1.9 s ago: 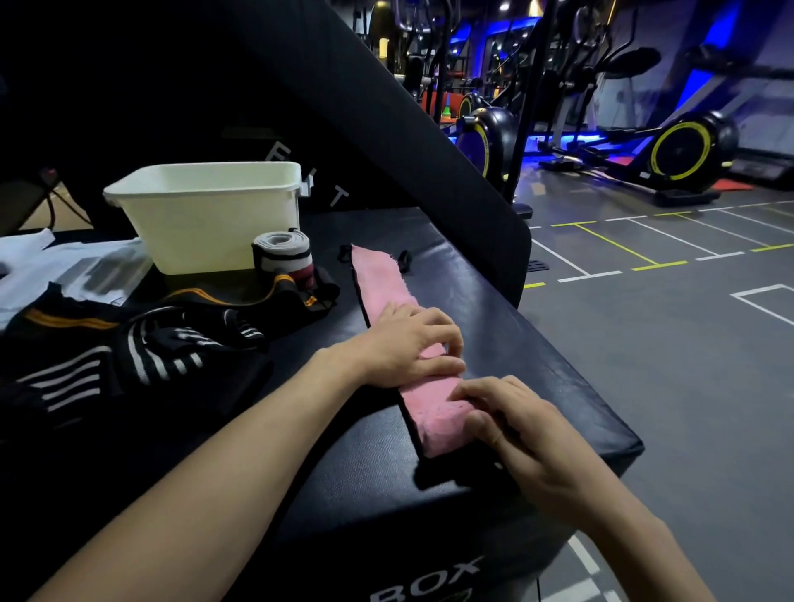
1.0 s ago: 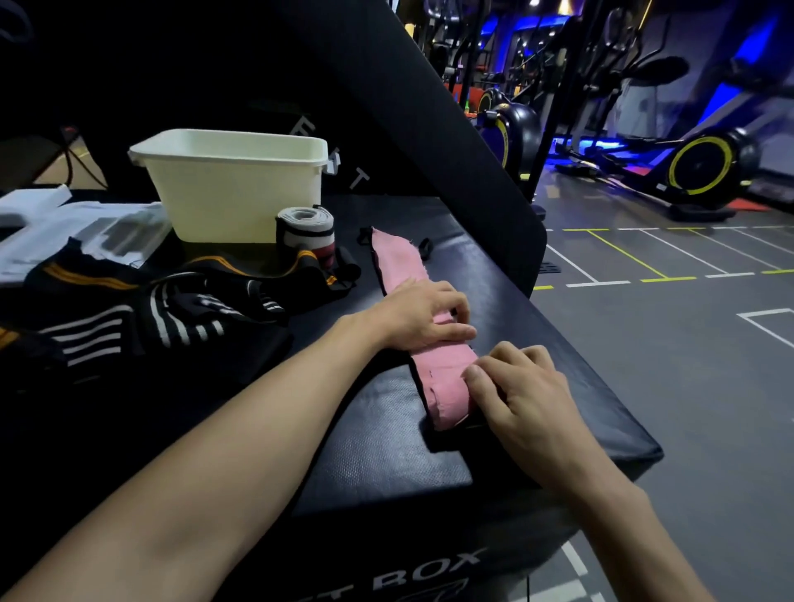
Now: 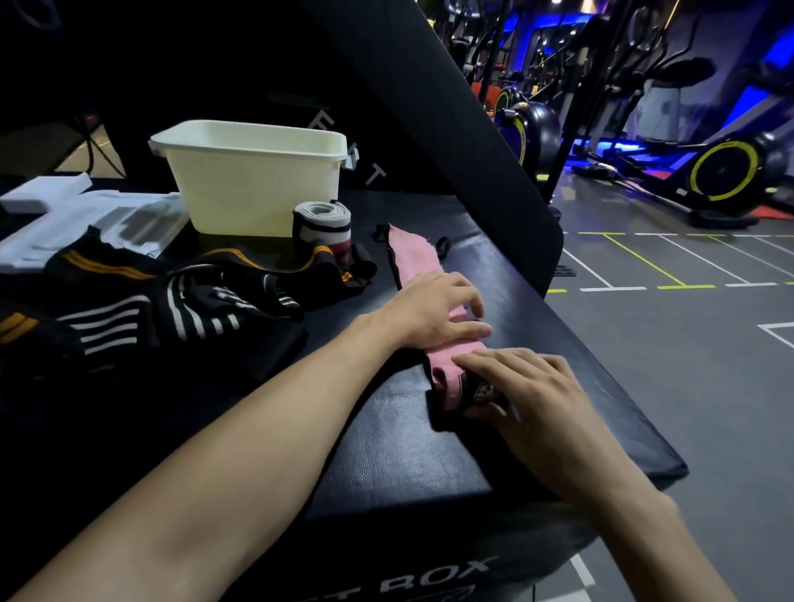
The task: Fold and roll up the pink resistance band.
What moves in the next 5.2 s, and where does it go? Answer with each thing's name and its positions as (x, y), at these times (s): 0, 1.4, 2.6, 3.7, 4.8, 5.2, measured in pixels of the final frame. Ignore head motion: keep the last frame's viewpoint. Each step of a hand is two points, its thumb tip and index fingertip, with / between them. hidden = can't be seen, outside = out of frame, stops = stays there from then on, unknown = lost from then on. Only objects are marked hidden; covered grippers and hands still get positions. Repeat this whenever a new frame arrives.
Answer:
pink resistance band with black loops: (438, 325) (456, 342) (454, 347) (448, 333) stops
left hand: (493, 330)/(480, 321) (452, 291)/(432, 282) (435, 285)/(437, 296) (456, 308)/(438, 294) (470, 346)/(444, 313) (464, 341)/(443, 313)
right hand: (468, 416)/(455, 362) (453, 404)/(454, 382) (459, 412)/(453, 402) (446, 360)/(455, 368) (439, 388)/(441, 364) (440, 364)/(429, 342)

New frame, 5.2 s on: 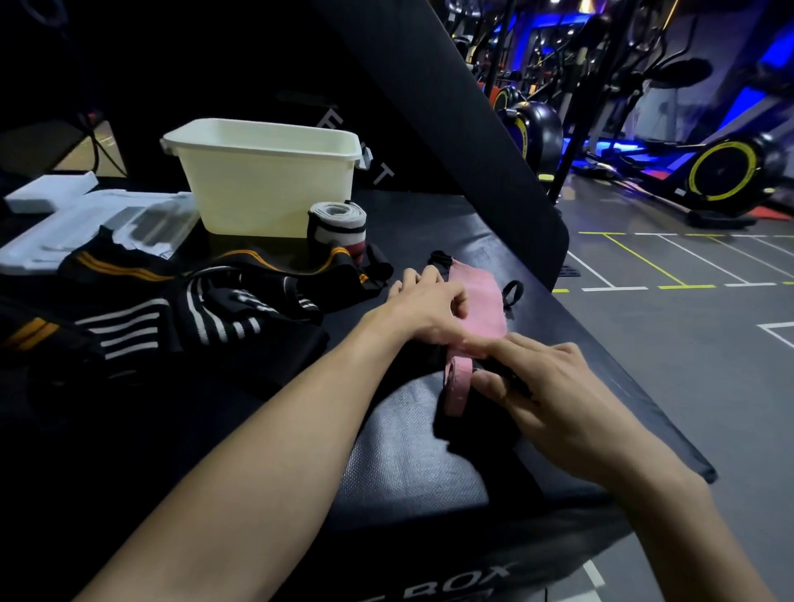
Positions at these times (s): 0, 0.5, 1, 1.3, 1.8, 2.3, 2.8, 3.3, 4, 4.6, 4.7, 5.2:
pink resistance band with black loops: (476, 339) (474, 336) (475, 331) (474, 327) (475, 327) (483, 347) (483, 346) (482, 342) (483, 326) (488, 320) (491, 319) (532, 319)
left hand: (486, 344)/(463, 315) (484, 332)/(461, 316) (481, 328)/(458, 315) (487, 314)/(457, 309) (480, 314)/(456, 306) (477, 321)/(464, 308) (481, 320)/(468, 312) (482, 319)/(469, 314) (473, 318)/(471, 316) (437, 329)/(470, 317) (443, 340)/(471, 316) (527, 300)/(505, 289)
right hand: (472, 369)/(456, 346) (472, 344)/(476, 361) (468, 349)/(499, 360) (462, 407)/(478, 342) (481, 402)/(475, 332) (474, 393)/(476, 356) (486, 344)/(463, 349) (482, 326)/(498, 333) (469, 369)/(495, 312) (487, 365)/(505, 299) (489, 362)/(505, 300) (539, 322)/(533, 319)

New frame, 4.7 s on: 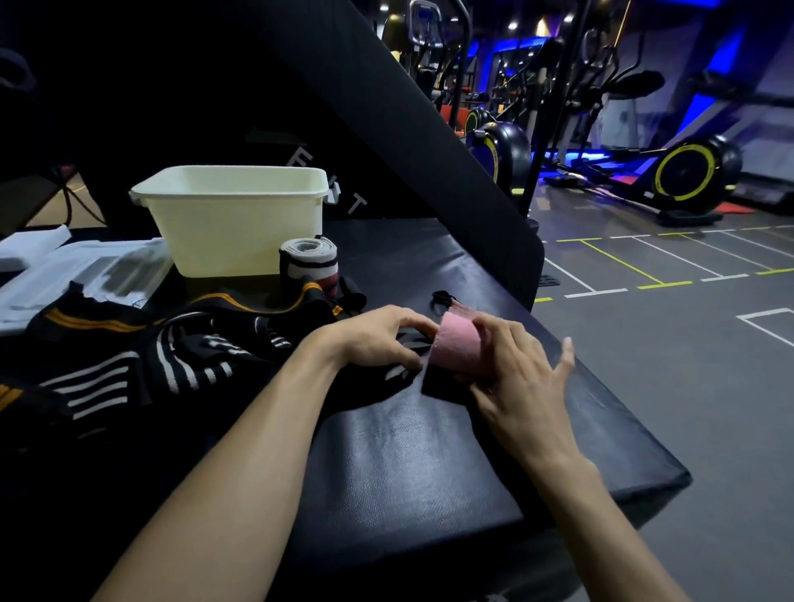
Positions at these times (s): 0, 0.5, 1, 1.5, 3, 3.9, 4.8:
pink resistance band with black loops: (462, 341) (496, 340) (520, 349) (513, 347) (506, 348) (546, 351) (529, 355)
left hand: (418, 366)/(444, 339) (488, 324)/(469, 313) (517, 327)/(500, 306) (519, 322)/(510, 312) (521, 346)/(513, 313) (512, 308)/(504, 305) (469, 257)/(476, 241)
right hand: (463, 384)/(472, 323) (500, 345)/(499, 340) (549, 351)/(496, 343) (548, 338)/(491, 337) (533, 357)/(531, 334) (532, 362)/(550, 335) (515, 372)/(531, 336)

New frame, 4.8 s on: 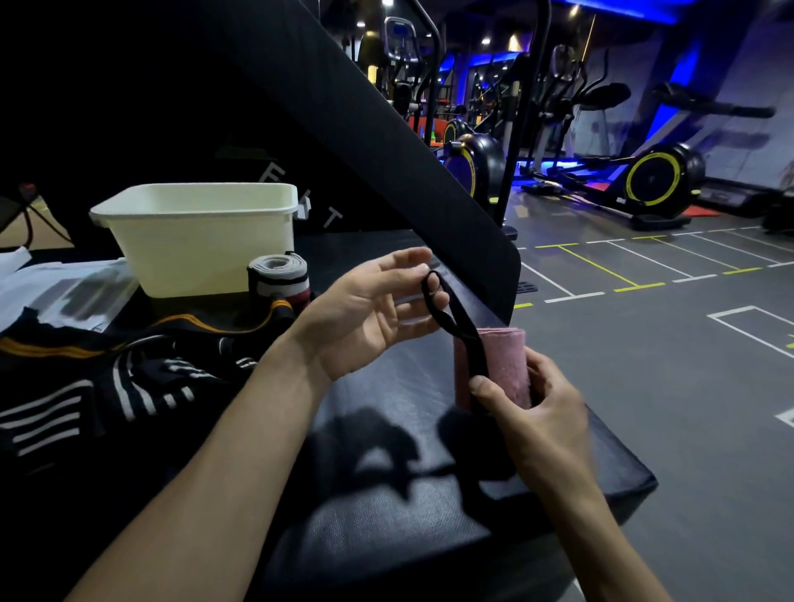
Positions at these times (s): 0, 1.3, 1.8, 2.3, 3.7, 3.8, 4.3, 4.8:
pink resistance band with black loops: (491, 367) (490, 344) (537, 360) (520, 357) (517, 370) (515, 374) (507, 370) (496, 388)
left hand: (428, 272)/(434, 256) (450, 292)/(450, 287) (501, 331)/(500, 308) (475, 327)/(487, 320) (481, 337)/(491, 337) (480, 343)/(492, 339) (474, 343)/(481, 329) (475, 362)/(474, 366)
right hand: (478, 386)/(496, 347) (519, 358)/(511, 330) (484, 374)/(531, 340) (475, 392)/(516, 340) (477, 416)/(512, 346) (477, 422)/(507, 349) (475, 413)/(504, 337) (479, 440)/(483, 364)

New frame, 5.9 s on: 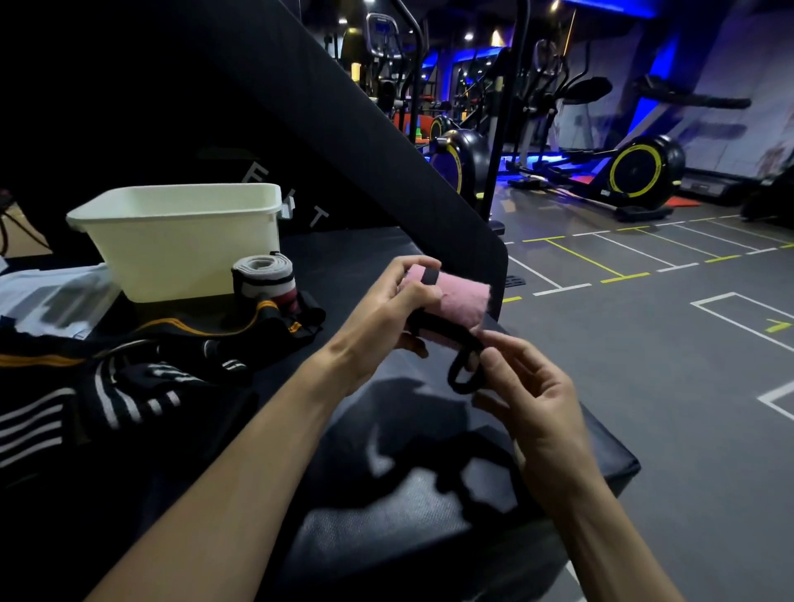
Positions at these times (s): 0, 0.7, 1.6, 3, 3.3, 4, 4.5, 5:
pink resistance band with black loops: (444, 308) (438, 304) (438, 320) (451, 345) (468, 353) (479, 368) (478, 385) (481, 386)
left hand: (437, 293)/(445, 269) (429, 287)/(429, 271) (420, 294)/(424, 303) (441, 311)/(458, 364) (446, 298)/(440, 319) (467, 333)/(470, 334) (467, 353)/(473, 344) (488, 341)/(474, 344)
right hand: (483, 354)/(473, 342) (482, 363)/(478, 356) (522, 337)/(519, 332) (488, 331)/(482, 331) (509, 336)/(506, 340) (503, 352)/(504, 349) (498, 352)/(495, 351) (503, 351)/(499, 357)

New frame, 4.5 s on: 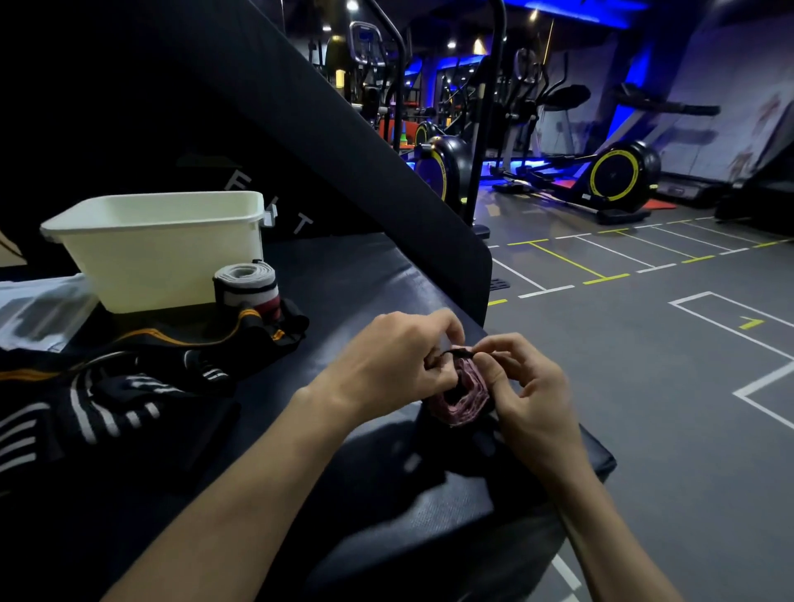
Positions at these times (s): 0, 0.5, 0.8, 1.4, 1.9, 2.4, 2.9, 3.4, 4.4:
pink resistance band with black loops: (458, 389) (461, 389) (459, 391) (459, 360) (465, 358) (464, 365) (468, 376) (469, 372) (475, 371)
left hand: (447, 358)/(453, 348) (466, 345)/(454, 348) (457, 341)/(447, 353) (436, 336)/(447, 366) (444, 351)/(449, 372) (441, 334)/(441, 338) (453, 341)/(455, 336) (449, 334)/(441, 341) (459, 341)/(446, 345)
right hand: (476, 355)/(473, 355) (481, 354)/(478, 360) (475, 351)/(475, 357) (435, 366)/(478, 318) (443, 362)/(472, 328) (453, 366)/(476, 330) (463, 355)/(475, 333) (457, 348)/(476, 335) (470, 345)/(494, 349)

